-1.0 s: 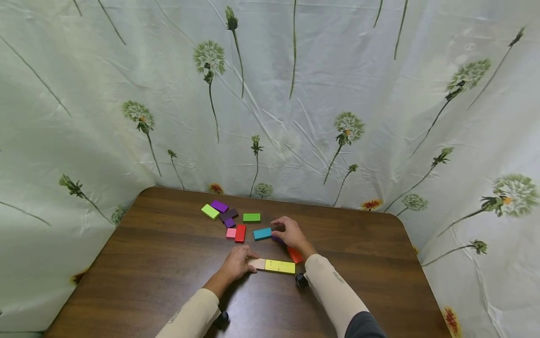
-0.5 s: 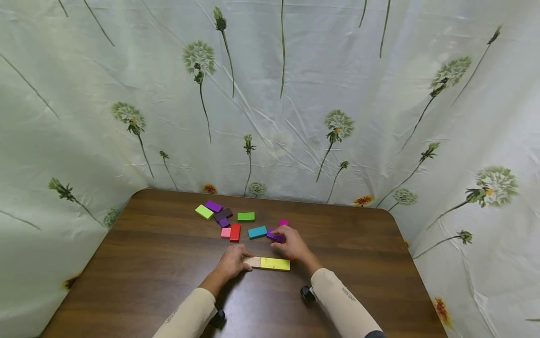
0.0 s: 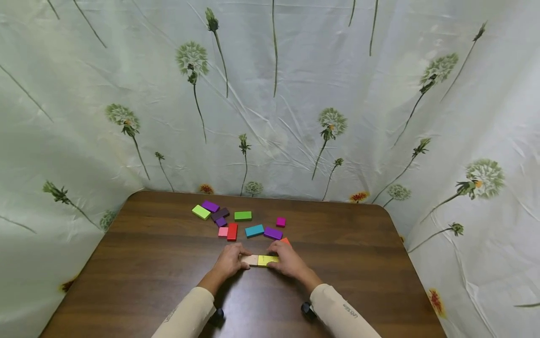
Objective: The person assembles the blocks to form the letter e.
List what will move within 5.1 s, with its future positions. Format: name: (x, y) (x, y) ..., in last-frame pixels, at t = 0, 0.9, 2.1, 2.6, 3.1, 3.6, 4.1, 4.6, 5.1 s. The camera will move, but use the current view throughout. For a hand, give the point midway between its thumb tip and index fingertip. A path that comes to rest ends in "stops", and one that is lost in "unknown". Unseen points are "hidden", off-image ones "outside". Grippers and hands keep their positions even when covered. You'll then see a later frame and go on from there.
left hand: (248, 264) (248, 264) (247, 261) (233, 233) (234, 236) (232, 243) stops

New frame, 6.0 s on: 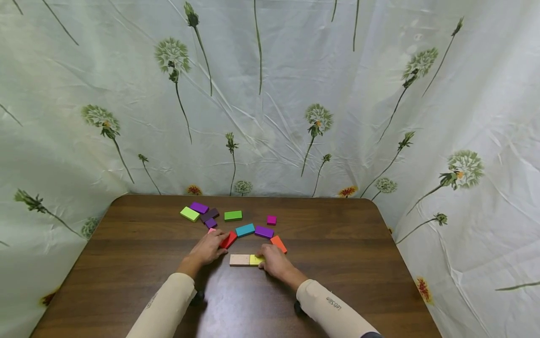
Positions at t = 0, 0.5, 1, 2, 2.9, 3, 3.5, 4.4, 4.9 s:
green rectangular block: (233, 215) (233, 215) (233, 215) (236, 219) (221, 225) (218, 229) (209, 254) stops
left hand: (224, 244) (225, 243) (225, 225) (232, 219) (219, 227) (214, 232) (204, 256) stops

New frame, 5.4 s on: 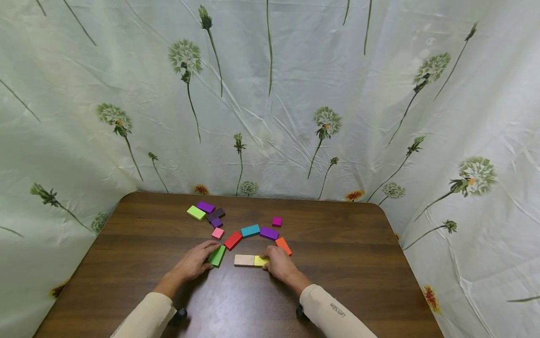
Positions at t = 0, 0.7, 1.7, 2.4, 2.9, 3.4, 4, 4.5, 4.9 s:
magenta square block: (277, 222) (277, 222) (277, 222) (277, 221) (276, 221) (277, 221) (268, 227) (251, 242) (241, 250)
right hand: (259, 264) (259, 264) (259, 265) (275, 225) (274, 224) (274, 223) (265, 231) (248, 246) (236, 254)

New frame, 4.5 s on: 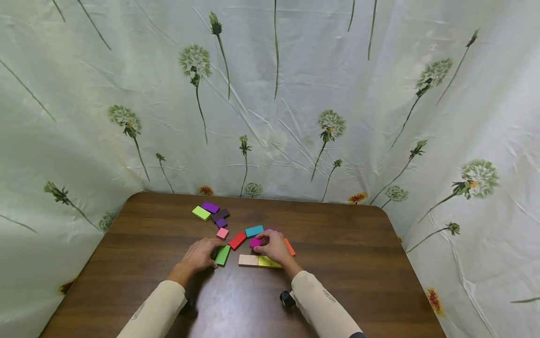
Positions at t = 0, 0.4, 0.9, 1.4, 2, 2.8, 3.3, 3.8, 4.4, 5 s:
magenta square block: (256, 242) (246, 250) (235, 253) (233, 257) stops
right hand: (252, 246) (241, 253) (231, 257) (228, 261) (229, 262) (229, 263) (247, 260) (264, 265) stops

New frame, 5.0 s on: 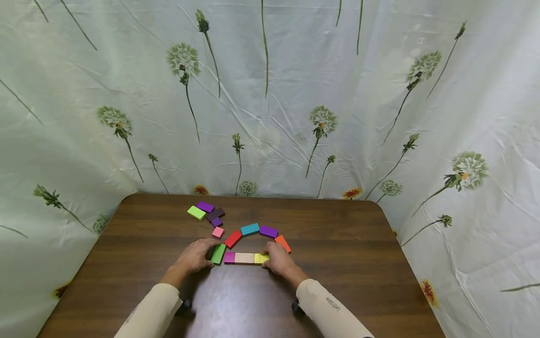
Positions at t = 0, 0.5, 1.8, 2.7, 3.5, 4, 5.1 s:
lime rectangular block: (197, 213) (197, 213) (197, 213) (197, 213) (199, 214) (200, 216) (198, 248)
left hand: (214, 256) (215, 258) (215, 258) (217, 258) (197, 217) (198, 219) (196, 252)

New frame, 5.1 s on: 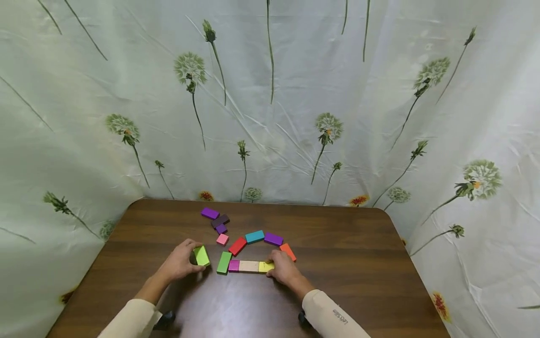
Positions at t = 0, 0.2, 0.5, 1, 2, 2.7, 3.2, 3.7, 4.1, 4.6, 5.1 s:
lime rectangular block: (201, 255) (207, 272) (214, 285) (219, 289) (218, 286) hidden hidden (219, 286) stops
left hand: (199, 260) (205, 276) (213, 291) (219, 295) (211, 291) unknown

